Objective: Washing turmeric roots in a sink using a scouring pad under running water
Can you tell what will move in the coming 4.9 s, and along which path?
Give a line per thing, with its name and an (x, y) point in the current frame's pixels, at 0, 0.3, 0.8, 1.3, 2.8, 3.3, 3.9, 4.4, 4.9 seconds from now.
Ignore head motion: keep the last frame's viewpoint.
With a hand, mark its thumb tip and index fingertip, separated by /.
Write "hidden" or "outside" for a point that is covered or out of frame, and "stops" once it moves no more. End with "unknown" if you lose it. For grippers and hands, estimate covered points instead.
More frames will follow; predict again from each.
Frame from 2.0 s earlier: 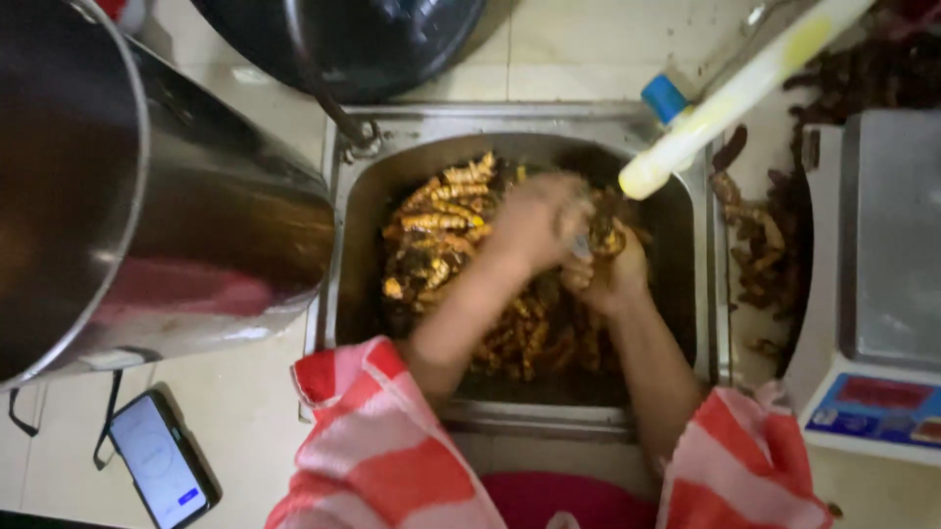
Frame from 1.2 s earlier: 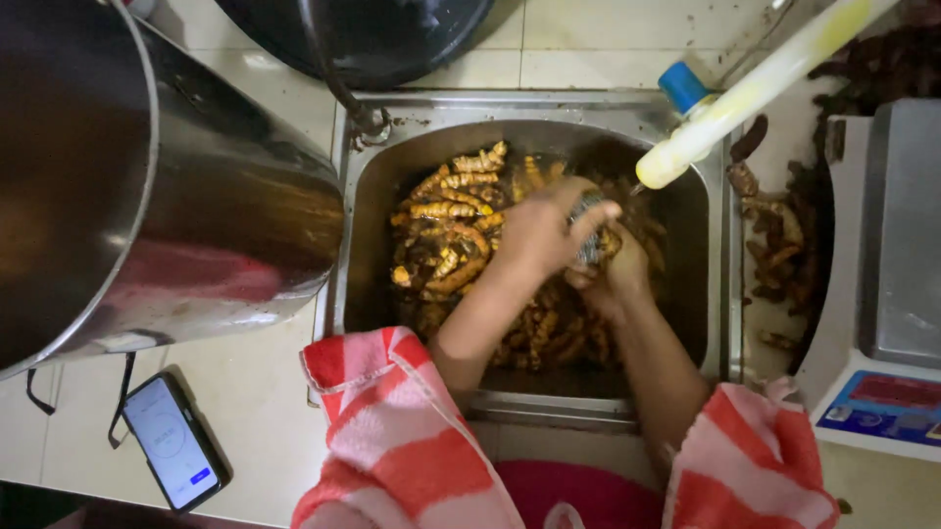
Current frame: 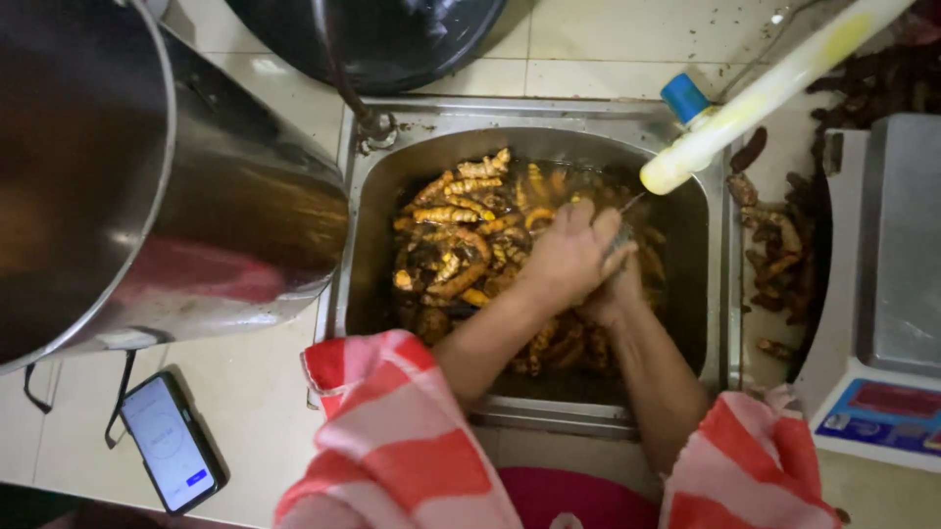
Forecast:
steel wool scouring pad: (617, 241) (610, 207) (599, 201) (580, 192) (546, 203) (611, 223) (553, 201) (554, 180) (393, 285)
knobby turmeric root: (602, 248) (604, 249) (608, 245) (613, 234) (606, 230) (604, 223) (601, 214) (583, 231) (540, 241)
left hand: (630, 253)/(608, 221) (623, 199)/(603, 189) (612, 195)/(587, 190) (584, 168)/(573, 174) (549, 216)/(547, 179) (612, 207)/(597, 198) (555, 208)/(549, 170) (564, 177)/(550, 177) (396, 276)/(387, 269)
right hand: (615, 209)/(592, 241) (607, 213)/(591, 241) (618, 218)/(603, 237) (632, 210)/(615, 220) (625, 212)/(595, 215) (618, 218)/(599, 223) (627, 202)/(594, 197) (587, 211)/(599, 200) (532, 255)/(537, 261)

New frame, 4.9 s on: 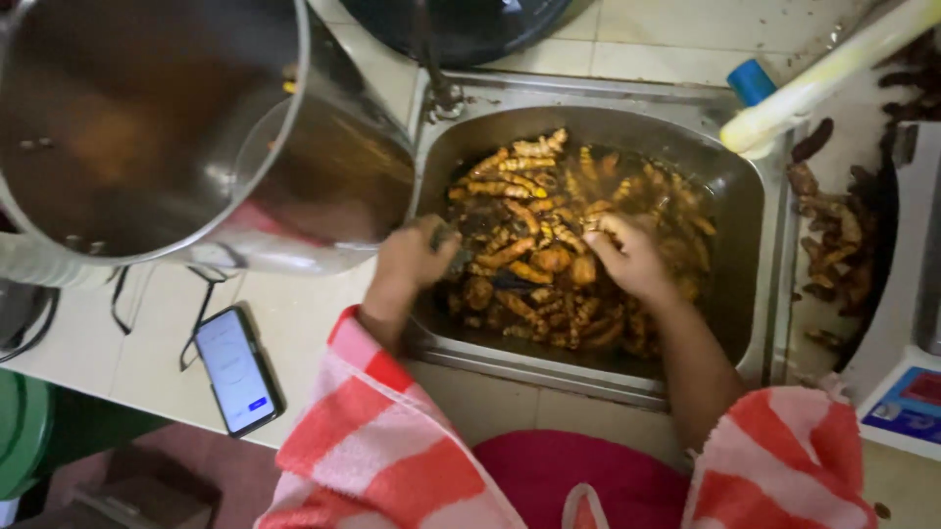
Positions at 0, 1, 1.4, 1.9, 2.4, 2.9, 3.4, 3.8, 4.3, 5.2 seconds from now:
steel wool scouring pad: (448, 250) (476, 254) (553, 193) (495, 195) (599, 174) (617, 186) (655, 223) (671, 219) (681, 210) (659, 166)
knobby turmeric root: (595, 220) (608, 225) (608, 225) (608, 225) (645, 198) (650, 190) hidden hidden hidden (656, 226)
left hand: (453, 241)/(444, 235) (490, 275)/(480, 245) (566, 187)/(560, 166) (513, 189)/(506, 168) (616, 177)/(591, 162) (615, 205)/(615, 174) (670, 221)/(649, 211) (684, 231)/(662, 215) (706, 222)/(669, 214) (676, 157)/(652, 155)
right hand: (587, 232)/(592, 239) (640, 241)/(647, 238) (598, 215)/(599, 210) (447, 298)/(437, 265) (629, 213)/(641, 188) (643, 194)/(652, 181) (639, 215)/(622, 236) (668, 200)/(641, 212) (666, 201)/(650, 229) (681, 202)/(648, 212)

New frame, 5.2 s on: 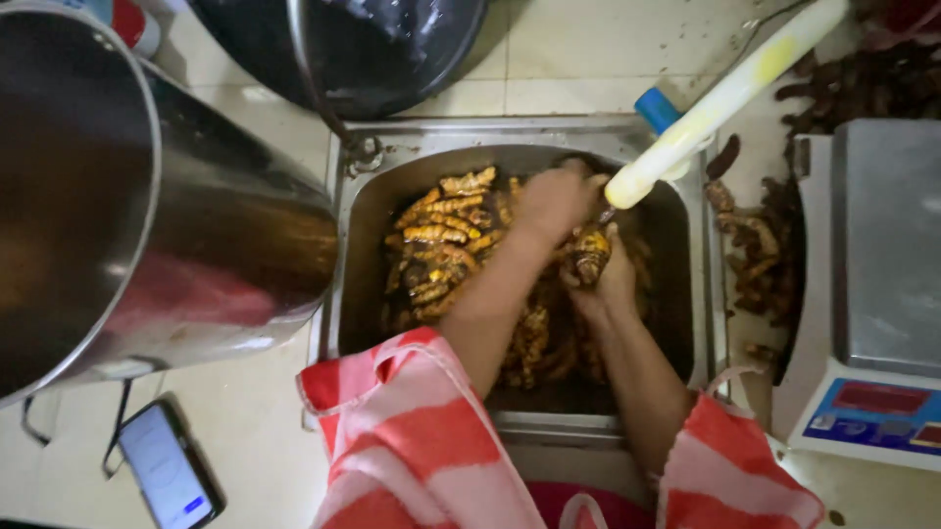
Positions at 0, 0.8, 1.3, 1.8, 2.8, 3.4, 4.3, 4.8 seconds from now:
steel wool scouring pad: (585, 191) (593, 224) (571, 207) (560, 214) (538, 246) (524, 198) (584, 235) (582, 239)
knobby turmeric root: (591, 250) (579, 256) (571, 259) (587, 249) (576, 243) (584, 230) hidden hidden
left hand: (599, 182)/(578, 180) (601, 236)/(585, 219) (574, 208)/(561, 187) (576, 229)/(564, 189) (560, 191)/(554, 207) (541, 215)/(531, 181) (604, 236)/(588, 223) (608, 229)/(589, 222)
right hand: (611, 223)/(582, 237) (589, 228)/(573, 239) (578, 235)/(566, 249) (599, 218)/(585, 238) (589, 230)/(573, 233) (605, 211)/(580, 208) (606, 227)/(580, 249) (577, 248)/(587, 243)

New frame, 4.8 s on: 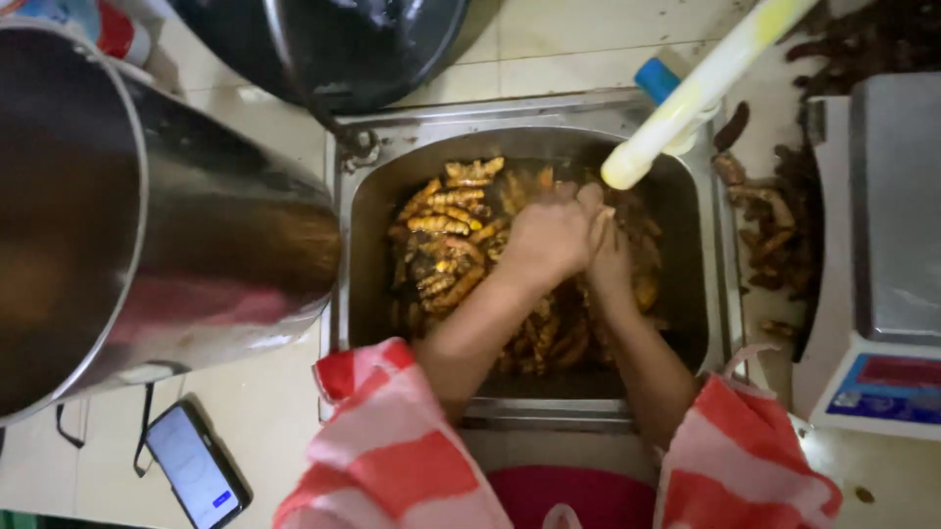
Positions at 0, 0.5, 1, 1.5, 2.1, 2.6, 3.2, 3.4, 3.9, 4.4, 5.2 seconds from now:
steel wool scouring pad: (585, 223) (546, 174) (563, 206) (575, 218) (570, 211) (538, 190) (586, 219) (578, 204) (593, 210) (525, 192) (601, 232)
knobby turmeric root: hidden (584, 222) (597, 228) (594, 230) (593, 218) (600, 229) (592, 237) (589, 239) (597, 230) (605, 220) (618, 219)
left hand: (611, 212)/(591, 205) (574, 170)/(542, 165) (569, 244)/(565, 169) (601, 216)/(578, 213) (596, 213)/(575, 211) (544, 215)/(530, 170) (601, 214)/(585, 208) (599, 184)/(580, 188) (615, 194)/(595, 184) (524, 210)/(523, 186) (610, 184)/(596, 186)
right hand: (583, 231)/(593, 226) (614, 208)/(592, 204) (599, 205)/(582, 213) (608, 213)/(577, 246) (601, 218)/(588, 224) (620, 202)/(610, 232) (609, 213)/(588, 229) (612, 220)/(593, 221) (609, 216)/(582, 232) (622, 204)/(609, 217) (624, 212)/(605, 229)

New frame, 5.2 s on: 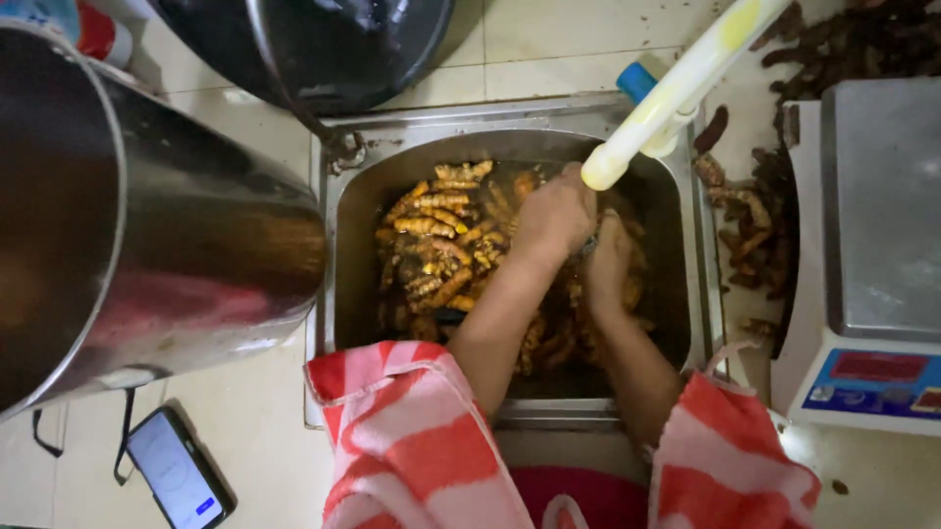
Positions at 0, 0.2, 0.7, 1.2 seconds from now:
steel wool scouring pad: (585, 235) (598, 231) (564, 228) (523, 190)
left hand: (594, 188)/(581, 190) (636, 238)/(595, 196) (581, 192)/(576, 197) (527, 207)/(516, 174)
right hand: (608, 216)/(590, 232) (605, 212)/(580, 221) (599, 207)/(608, 218) (608, 196)/(583, 210)

